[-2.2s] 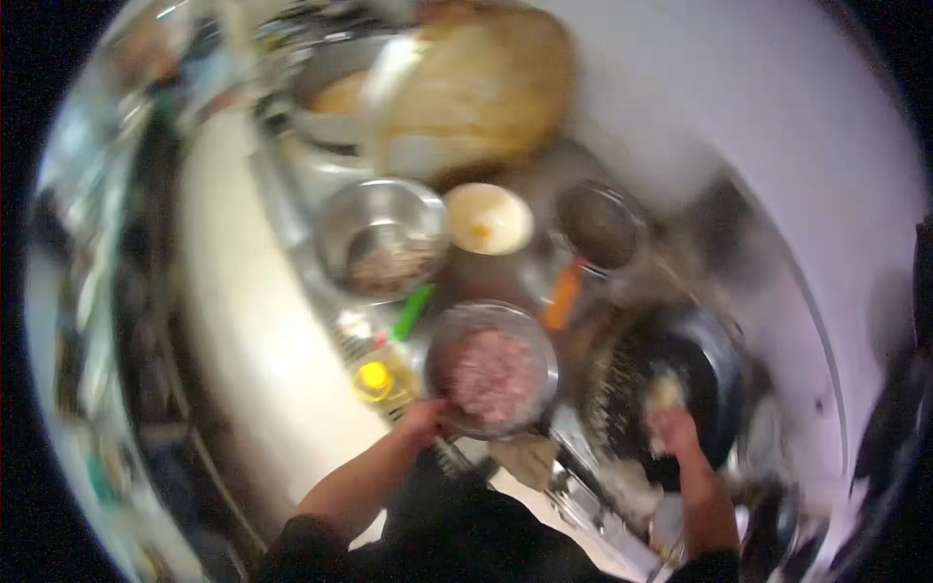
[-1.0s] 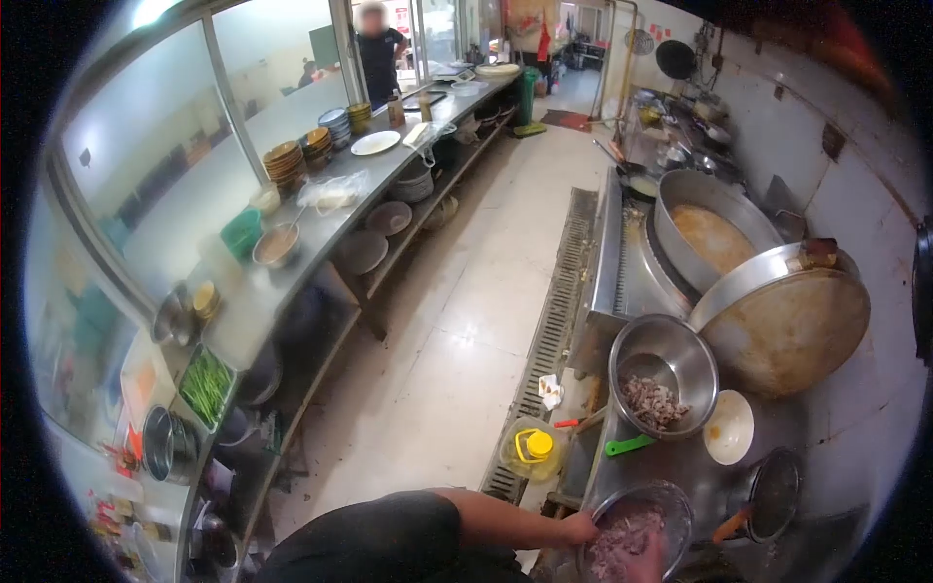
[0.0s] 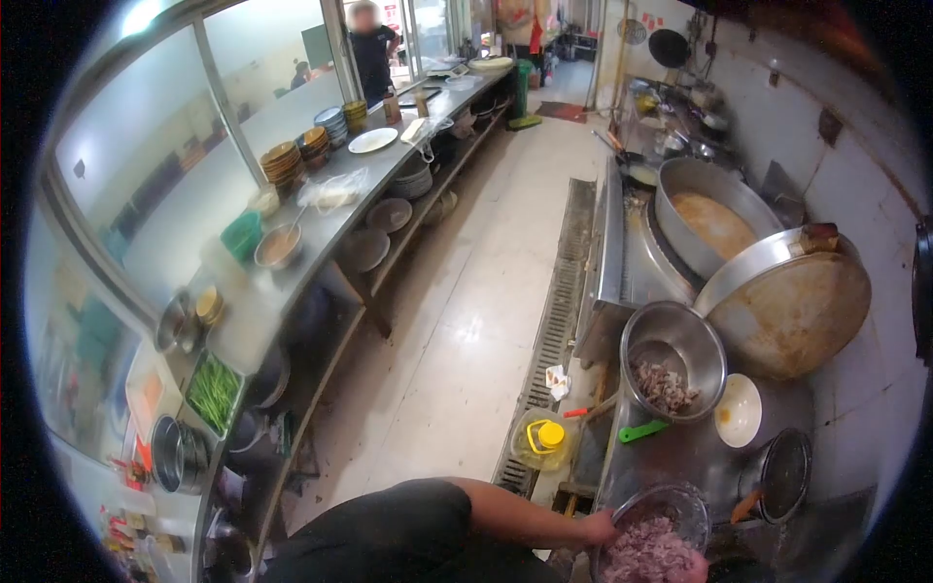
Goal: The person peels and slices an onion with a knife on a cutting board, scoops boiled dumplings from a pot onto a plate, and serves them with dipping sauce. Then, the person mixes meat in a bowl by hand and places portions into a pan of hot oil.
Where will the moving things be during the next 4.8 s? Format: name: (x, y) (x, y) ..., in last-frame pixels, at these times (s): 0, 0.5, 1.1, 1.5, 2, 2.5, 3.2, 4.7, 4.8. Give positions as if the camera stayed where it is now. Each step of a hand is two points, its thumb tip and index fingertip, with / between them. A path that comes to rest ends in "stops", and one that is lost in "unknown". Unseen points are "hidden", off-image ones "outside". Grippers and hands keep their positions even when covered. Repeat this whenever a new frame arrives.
steel mixing bowl of raw pink meat: (652, 539) (646, 543) (674, 553) (666, 547) (670, 545) (673, 553) (670, 554) (660, 538) (665, 522)
left hand: (615, 534)/(622, 523) (608, 533)/(607, 524) (630, 552)/(627, 551) (624, 550)/(631, 543) (628, 544)/(641, 537) (635, 554)/(643, 549) (633, 555)/(645, 545) (623, 550)/(631, 546) (609, 547)/(609, 539)
right hand: (675, 560)/(677, 541) (678, 557)/(680, 543) (693, 563)/(706, 549) (694, 566)/(701, 551) (706, 563)/(707, 548) outside/(745, 573) (654, 577)/(667, 561) (656, 557)/(666, 548) (664, 538)/(676, 528)

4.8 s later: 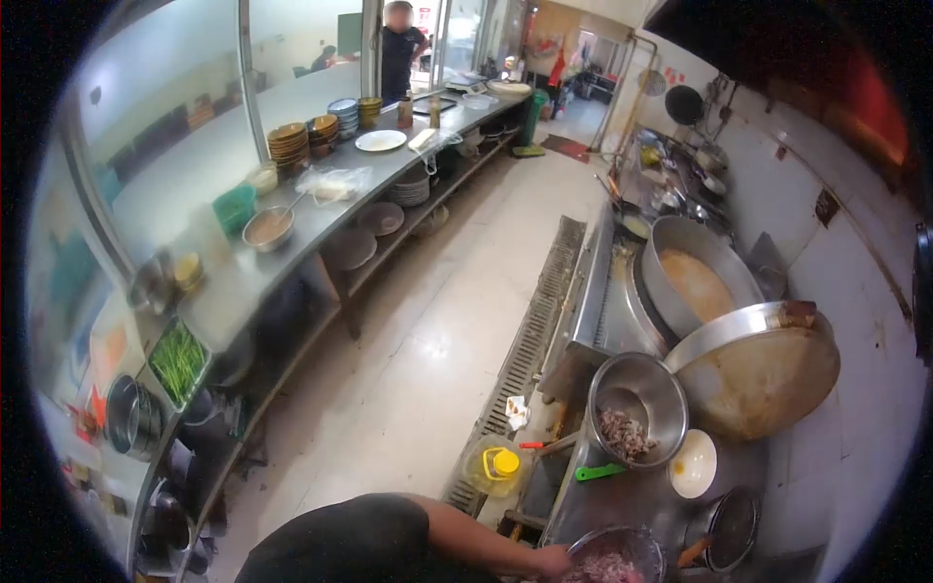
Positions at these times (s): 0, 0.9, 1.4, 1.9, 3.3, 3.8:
steel mixing bowl of raw pink meat: (611, 560) (612, 542) (613, 545) (618, 547) outside outside
left hand: (553, 577)/(553, 570) (559, 559)/(557, 556) (570, 552)/(574, 547) (574, 561)/(567, 561) (568, 576)/(570, 576) (577, 581)/(582, 572)
right hand: (612, 574)/(624, 566) (610, 561)/(611, 557) (628, 564)/(625, 561) (590, 557)/(598, 546) outside outside

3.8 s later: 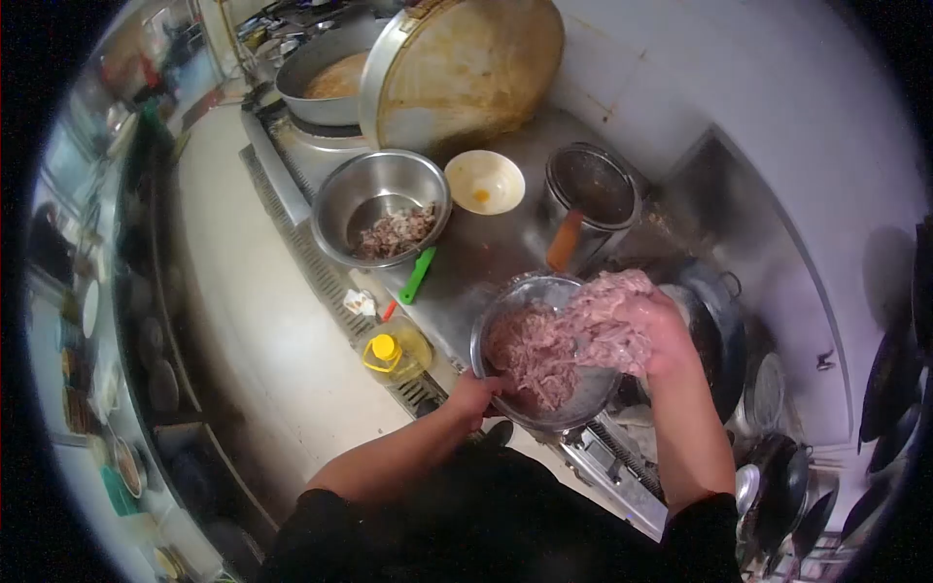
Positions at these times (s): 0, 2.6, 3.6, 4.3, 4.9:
steel mixing bowl of raw pink meat: (547, 353) (504, 324) (466, 308) stops
handful of raw pink meat strips: (612, 321) (680, 379) (673, 342) (683, 314) (664, 372)
left hand: (510, 384)/(507, 369) (475, 365)/(469, 367) (426, 336)/(432, 331) (423, 339)/(428, 334) (426, 330)/(435, 329)
right hand: (621, 308)/(605, 283) (658, 375)/(650, 378) (677, 325)/(672, 324) (697, 297)/(686, 302) (677, 359)/(679, 360)

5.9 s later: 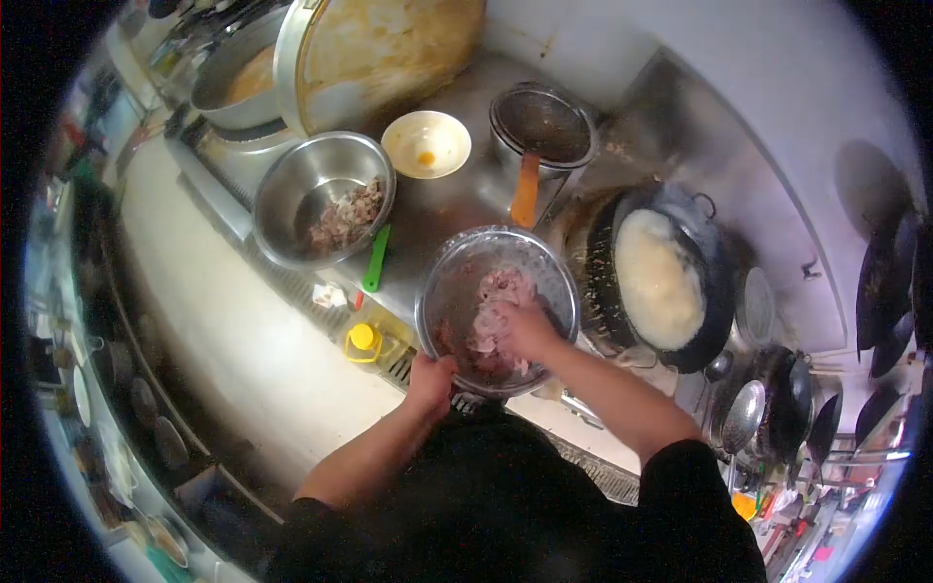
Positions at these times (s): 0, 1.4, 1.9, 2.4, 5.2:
steel mixing bowl of raw pink meat: (497, 310) (567, 305) (566, 305) (567, 307) hidden
handful of raw pink meat strips: (500, 313) (715, 281) (689, 311) (723, 312) hidden
left hand: (454, 364)/(452, 341) (516, 347)/(511, 327) (521, 352)/(515, 332) (537, 363)/(527, 345) unknown
right hand: (505, 338)/(496, 304) (727, 261)/(702, 250) (685, 300)/(679, 301) (731, 294)/(719, 297) unknown

